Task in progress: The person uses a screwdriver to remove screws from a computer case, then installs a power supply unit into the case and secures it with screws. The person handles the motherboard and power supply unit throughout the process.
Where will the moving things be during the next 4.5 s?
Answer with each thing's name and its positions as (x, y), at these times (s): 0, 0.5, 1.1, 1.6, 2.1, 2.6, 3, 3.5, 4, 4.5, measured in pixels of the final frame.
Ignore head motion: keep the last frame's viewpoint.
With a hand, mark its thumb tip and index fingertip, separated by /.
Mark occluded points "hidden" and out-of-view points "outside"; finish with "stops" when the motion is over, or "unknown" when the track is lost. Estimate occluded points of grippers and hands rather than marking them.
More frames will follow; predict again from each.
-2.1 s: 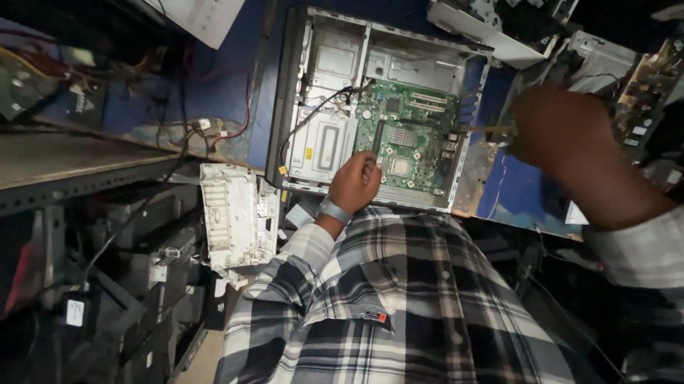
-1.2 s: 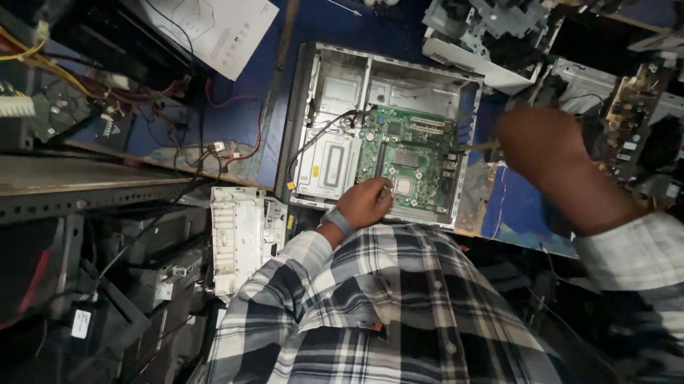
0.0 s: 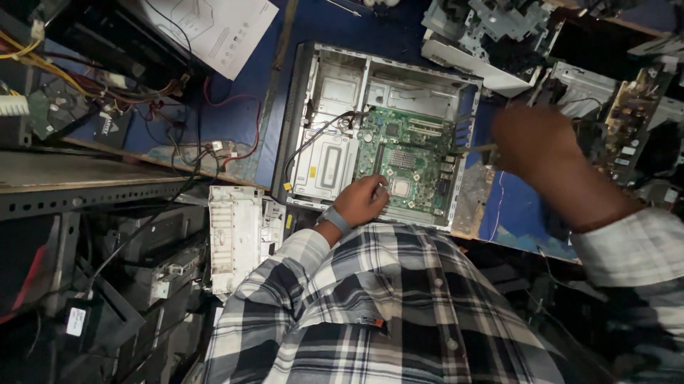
long yellow screwdriver: (484, 148) (482, 145) (486, 142) (480, 146) (497, 146) (480, 181) (470, 194) (448, 179) (452, 172) (456, 163)
open computer case with motherboard: (381, 137) (381, 137) (381, 137) (381, 137) (381, 137) (380, 138) (373, 135) (364, 129) (364, 125) (360, 124)
left hand: (386, 195)/(385, 186) (387, 193)/(386, 185) (390, 193)/(386, 186) (386, 195)/(384, 189) (385, 186)/(384, 180) (350, 183)/(351, 175) (348, 216)/(343, 198) (339, 212)/(332, 202) (340, 210)/(335, 200) (339, 203)/(330, 204)
right hand: (505, 159)/(513, 145) (515, 142)/(517, 141) (519, 139)/(526, 136) (505, 147)/(514, 143) (518, 153)/(535, 149) (479, 226)/(487, 224) (451, 236)/(459, 233) (423, 218)/(434, 218) (425, 210)/(434, 202) (428, 205)/(441, 197)

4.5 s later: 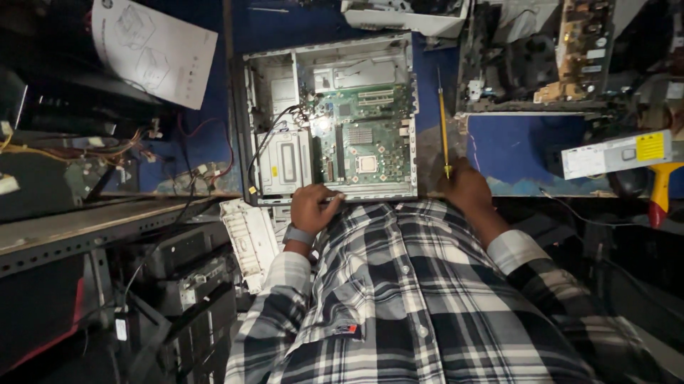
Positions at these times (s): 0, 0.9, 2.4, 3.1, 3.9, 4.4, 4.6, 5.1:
long yellow screwdriver: (444, 130) (463, 132) stops
open computer case with motherboard: (328, 121) (322, 125) (309, 128) (319, 140) (308, 135) stops
grey power supply with yellow label: (617, 155) (619, 155) outside (646, 170) (451, 132) (443, 170) (441, 177) (396, 188)
left hand: (342, 196)/(336, 198) (314, 204)/(300, 196) (279, 180)/(272, 175) (264, 176)/(256, 162) (362, 156)/(329, 115) (411, 195)/(422, 156) (402, 175)/(413, 149) (354, 185)/(382, 147)
right hand: (441, 176)/(454, 165) (558, 153)/(610, 157) outside (607, 204)/(681, 140) (465, 173)/(490, 97) (446, 223)/(474, 172) (427, 220)/(444, 173) (549, 116)/(522, 120)

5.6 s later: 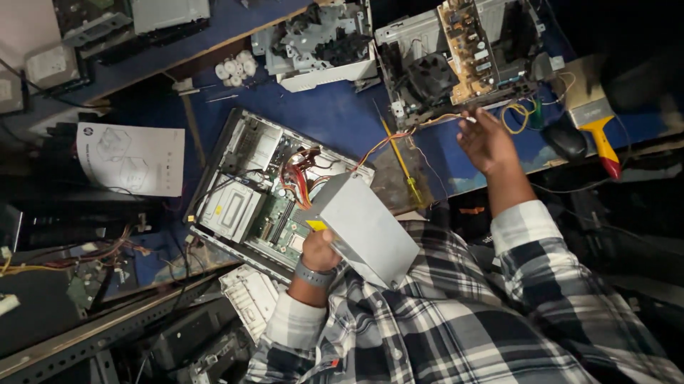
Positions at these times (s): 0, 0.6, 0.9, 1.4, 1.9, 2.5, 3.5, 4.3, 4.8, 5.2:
grey power supply with yellow label: (360, 228) (384, 218) (385, 217) (382, 216) (382, 218) (347, 221) (333, 180) (354, 163) (353, 167) (350, 172)
left hand: (329, 234)/(347, 198) (358, 215)/(381, 186) (360, 216)/(377, 191) (355, 217)/(377, 189) (357, 217)/(375, 189) (325, 247)/(316, 179) (312, 177)/(309, 178) (328, 152)/(318, 146) (327, 151)/(325, 147) (320, 156)/(316, 157)
right hand: (478, 103)/(472, 105) (485, 120)/(490, 115) (483, 120)/(494, 114) (462, 134)/(469, 126) (469, 135)/(474, 136) (488, 168)/(499, 137) (354, 208)/(345, 163) (392, 163)/(392, 132) (404, 172)/(403, 148) (377, 190)/(373, 162)

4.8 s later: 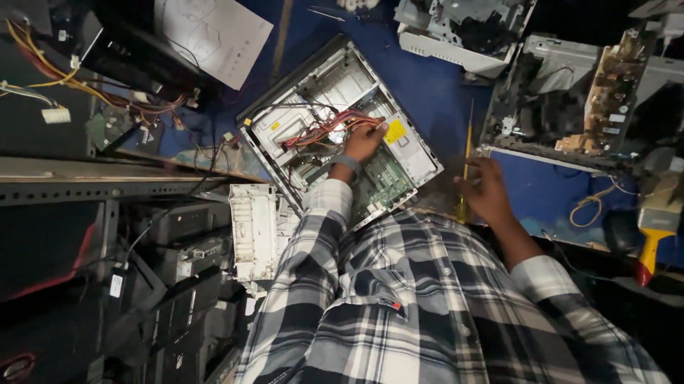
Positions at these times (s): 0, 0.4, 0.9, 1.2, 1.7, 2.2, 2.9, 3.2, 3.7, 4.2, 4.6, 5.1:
grey power supply with yellow label: (408, 147) (404, 149) (404, 149) (405, 151) (403, 151) (388, 158) (363, 189) (362, 192) (380, 161) (399, 148) (409, 150) (418, 141)
left hand: (394, 119)/(392, 113) (385, 120)/(378, 118) (386, 122)/(381, 129) (387, 122)/(380, 126) (388, 122)/(384, 119) (349, 137)/(363, 135) (314, 188)/(323, 175) (319, 189)/(332, 185) (337, 142)/(351, 141) (362, 113)/(377, 118) (381, 112)/(390, 121) (375, 132)/(379, 136)
right hand: (454, 177)/(466, 156) (421, 180)/(431, 152) (417, 181)/(434, 150) (420, 179)/(436, 153) (413, 166)/(436, 150) (426, 156)/(435, 150) (393, 150)/(392, 150) (366, 119)/(366, 112) (416, 128)/(420, 122) (463, 175)/(466, 166) (433, 180)/(445, 160) (421, 184)/(436, 154)

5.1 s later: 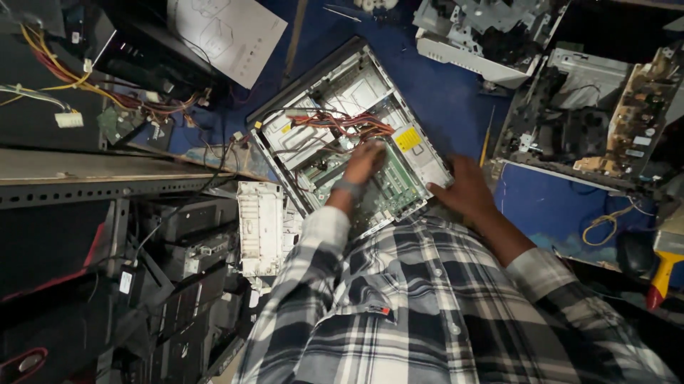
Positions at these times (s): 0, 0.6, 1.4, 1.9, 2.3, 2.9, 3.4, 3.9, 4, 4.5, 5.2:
long yellow screwdriver: (483, 156) (483, 156) (483, 156) (498, 159) (512, 179) (503, 182) (510, 253) (520, 253) (519, 251) (485, 246) (476, 258)
open computer case with motherboard: (349, 139) (343, 145) (363, 124) (384, 120) stops
small metal screw: hidden hidden hidden hidden hidden hidden hidden hidden hidden (404, 195) (408, 179)
left hand: (388, 132)/(391, 136) (326, 209)/(300, 195) (322, 175)/(306, 154) (379, 172)/(379, 148) (432, 134)/(429, 95) (439, 188)/(445, 176) (459, 179)/(458, 177) (467, 172)/(465, 168) (467, 179)/(465, 172) (406, 194)/(408, 186) (403, 179)/(407, 170)
right hand: (431, 187)/(449, 157) (400, 149)/(405, 125) (414, 141)/(429, 113) (475, 185)/(485, 173) (461, 211)/(490, 203) (455, 210)/(472, 206) (464, 286)/(481, 279) (476, 292)/(491, 285) (477, 288)/(490, 282) (477, 280)/(486, 269) (466, 285)/(477, 276)

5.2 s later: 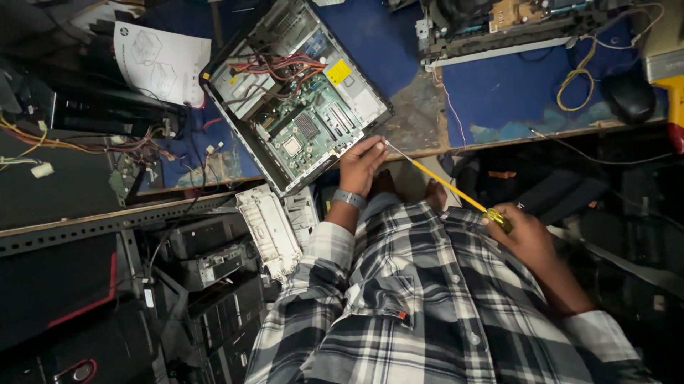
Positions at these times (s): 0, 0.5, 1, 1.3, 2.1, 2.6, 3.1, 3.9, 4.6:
long yellow screwdriver: (447, 185) (443, 183) (442, 183) (434, 181) (422, 175) (422, 176) (431, 181) (430, 176) (443, 178)
small metal screw: (385, 142) (381, 143) (390, 138) (384, 135) (379, 131) (378, 131) (373, 128) (381, 122) (393, 123)
left hand: (379, 144)/(381, 134) (379, 141)/(381, 133) (389, 132)/(391, 126) (383, 126)/(388, 124) (376, 122)/(379, 118) (375, 122)/(378, 120) (386, 127)/(387, 118) (366, 117)/(337, 76) (386, 127)/(355, 59)
right hand: (486, 223)/(496, 210) (485, 219)/(490, 209) (477, 216)/(476, 220) (465, 214)/(465, 216) (450, 208)/(448, 210) (449, 208)/(447, 215) (460, 195)/(450, 220) (448, 210)/(459, 213) (463, 215)/(472, 213)

